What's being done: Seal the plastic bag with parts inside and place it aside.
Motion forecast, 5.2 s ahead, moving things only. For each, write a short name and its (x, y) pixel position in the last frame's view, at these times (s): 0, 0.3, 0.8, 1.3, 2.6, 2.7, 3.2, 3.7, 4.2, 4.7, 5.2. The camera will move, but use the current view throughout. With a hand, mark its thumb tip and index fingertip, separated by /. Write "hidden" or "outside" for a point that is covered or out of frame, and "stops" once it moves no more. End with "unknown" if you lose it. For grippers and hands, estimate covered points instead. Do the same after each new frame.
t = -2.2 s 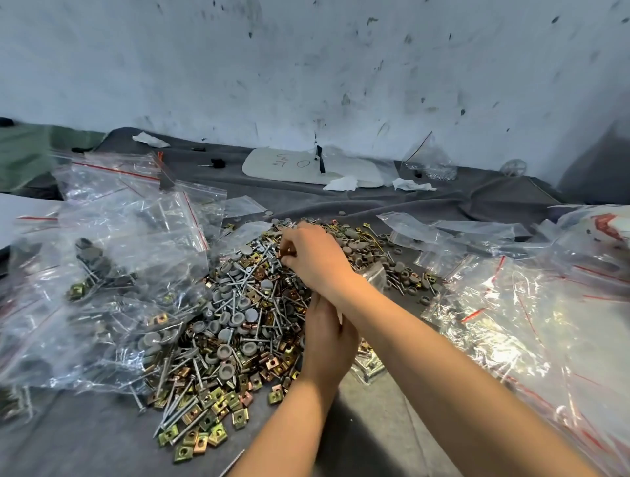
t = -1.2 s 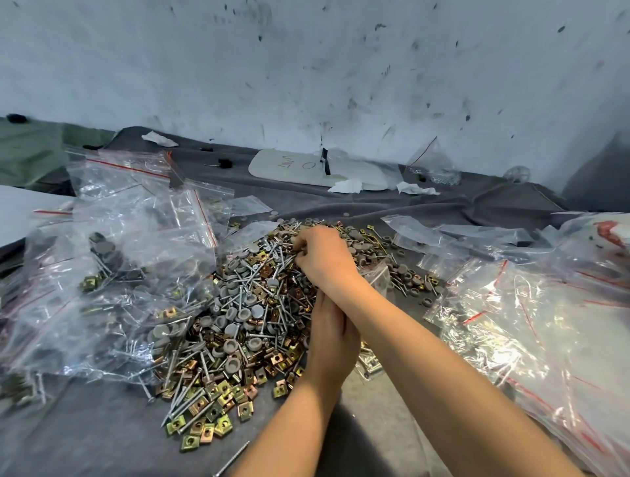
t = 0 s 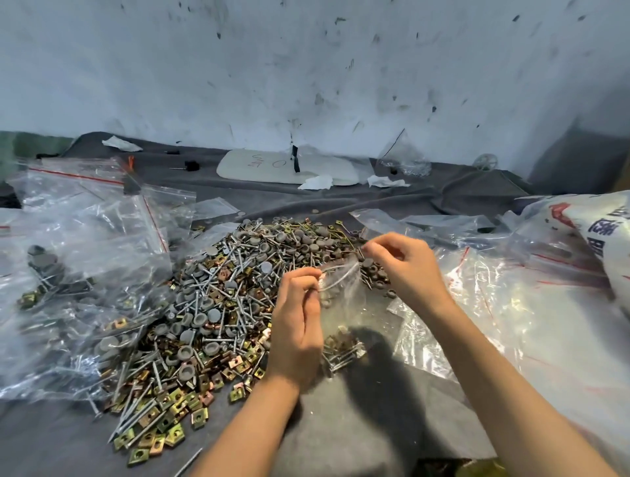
small clear zip bag with screws, nuts and caps: (341, 320) (332, 313) (340, 312) (348, 310) (343, 312) (337, 309) (334, 308) (350, 306) (326, 303) (330, 304) (342, 309)
left hand: (314, 289)/(323, 286) (303, 289)/(310, 287) (334, 297)/(333, 294) (340, 302)/(341, 301) (328, 293)/(331, 295) (318, 288)/(324, 290) (315, 286)/(322, 288) (339, 306)/(343, 299) (301, 284)/(307, 282) (304, 286)/(312, 286) (324, 298)/(331, 290)
right hand: (366, 246)/(360, 251) (342, 289)/(343, 289) (351, 287)/(356, 284) (400, 251)/(396, 246) (376, 287)/(369, 282) (377, 286)/(373, 281) (378, 295)/(375, 289) (372, 265)/(370, 259) (354, 280)/(352, 280) (355, 277)/(352, 278) (359, 279)/(338, 278)

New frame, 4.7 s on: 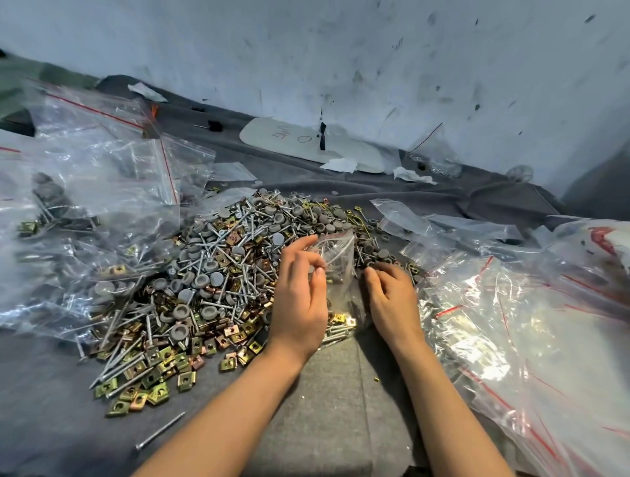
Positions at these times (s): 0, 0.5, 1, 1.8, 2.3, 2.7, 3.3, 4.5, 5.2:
small clear zip bag with screws, nuts and caps: (340, 288) (351, 295) (350, 294) (354, 299) (356, 296) (356, 297) (352, 303) (367, 345) (363, 341)
left hand: (316, 265)/(324, 267) (335, 282)/(342, 274) (334, 278)/(339, 279) (343, 290)/(351, 274) (336, 280)/(341, 281) (337, 284)/(342, 282) (350, 259)/(362, 259) (376, 293)/(394, 225) (361, 284)/(363, 291)
right hand: (369, 267)/(364, 267) (378, 266)/(353, 263) (422, 254)/(412, 247) (361, 263)/(361, 260) (389, 286)/(391, 282) (394, 284)/(397, 276) (379, 272)/(382, 271) (367, 289)/(375, 293) (360, 294)/(367, 292)

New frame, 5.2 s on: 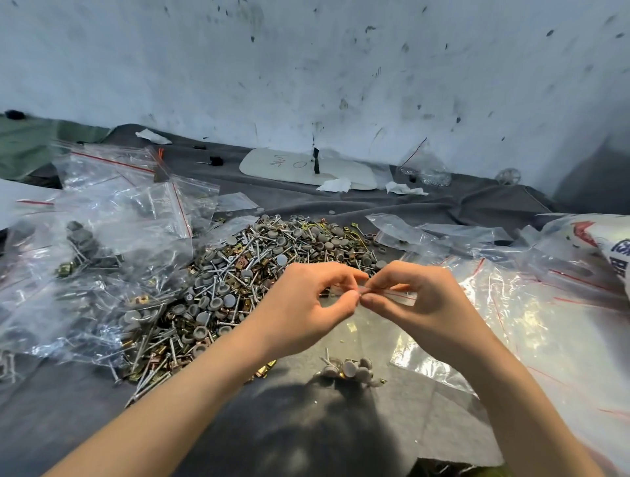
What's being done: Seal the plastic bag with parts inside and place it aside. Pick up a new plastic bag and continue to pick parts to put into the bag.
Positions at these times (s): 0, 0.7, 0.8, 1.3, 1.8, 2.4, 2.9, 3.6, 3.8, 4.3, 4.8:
small clear zip bag with screws, nuts and caps: (354, 336) (338, 333) (339, 330) (343, 330) (412, 332) (301, 271) (136, 221) (127, 237) (122, 231) stops
small empty clear zip bag: hidden hidden hidden hidden hidden hidden hidden hidden hidden (425, 311) (406, 318)
left hand: (357, 293)/(359, 299) (361, 286)/(356, 297) (359, 286)/(354, 297) (352, 293)/(337, 303) (316, 272)/(326, 280) (308, 273)/(322, 283) (136, 193)/(68, 116) (181, 230)/(163, 203) (220, 211)/(203, 166) (360, 314)/(379, 302) (389, 331)/(390, 294)
right hand: (356, 302)/(361, 299) (364, 302)/(365, 301) (371, 296)/(372, 303) (379, 297)/(378, 307) (419, 286)/(407, 286) (401, 288)/(390, 289) (378, 304)/(376, 307) (370, 312)/(368, 318) (366, 315)/(365, 320) (412, 326)/(408, 317) (412, 302)/(408, 294)

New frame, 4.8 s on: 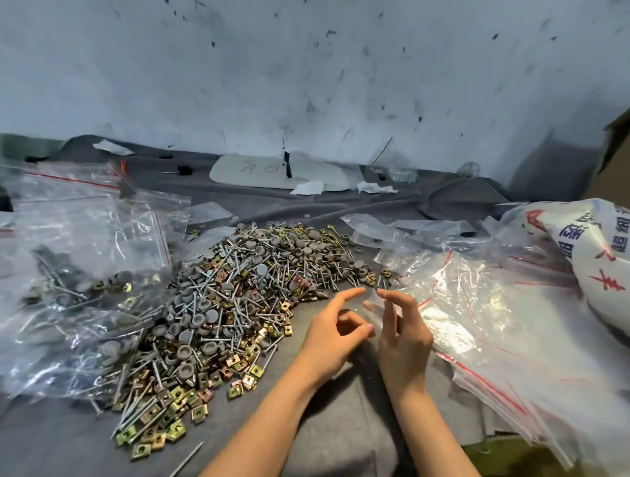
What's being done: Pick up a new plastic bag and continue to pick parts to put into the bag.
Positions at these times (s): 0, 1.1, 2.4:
small empty clear zip bag: (386, 315) (356, 314) (352, 313)
left hand: (371, 329)/(369, 293) (349, 315)/(346, 289) (364, 339)/(370, 326)
right hand: (390, 300)/(386, 292) (371, 320)/(372, 303) (366, 329)/(378, 286)

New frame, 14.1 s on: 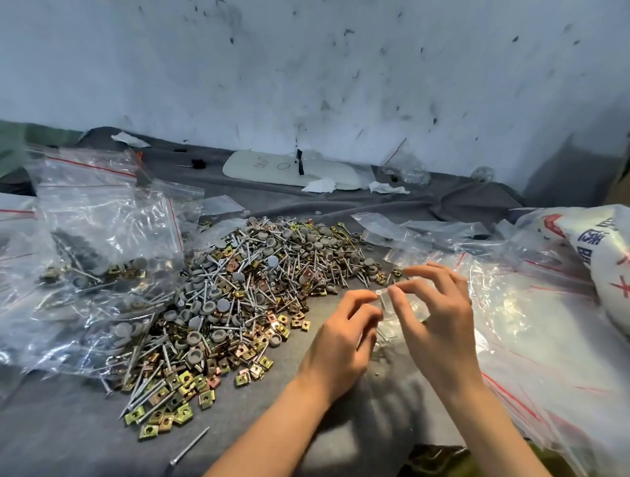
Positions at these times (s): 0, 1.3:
small empty clear zip bag: (392, 320) (368, 289)
left hand: (368, 321)/(375, 312) (266, 239)/(283, 222)

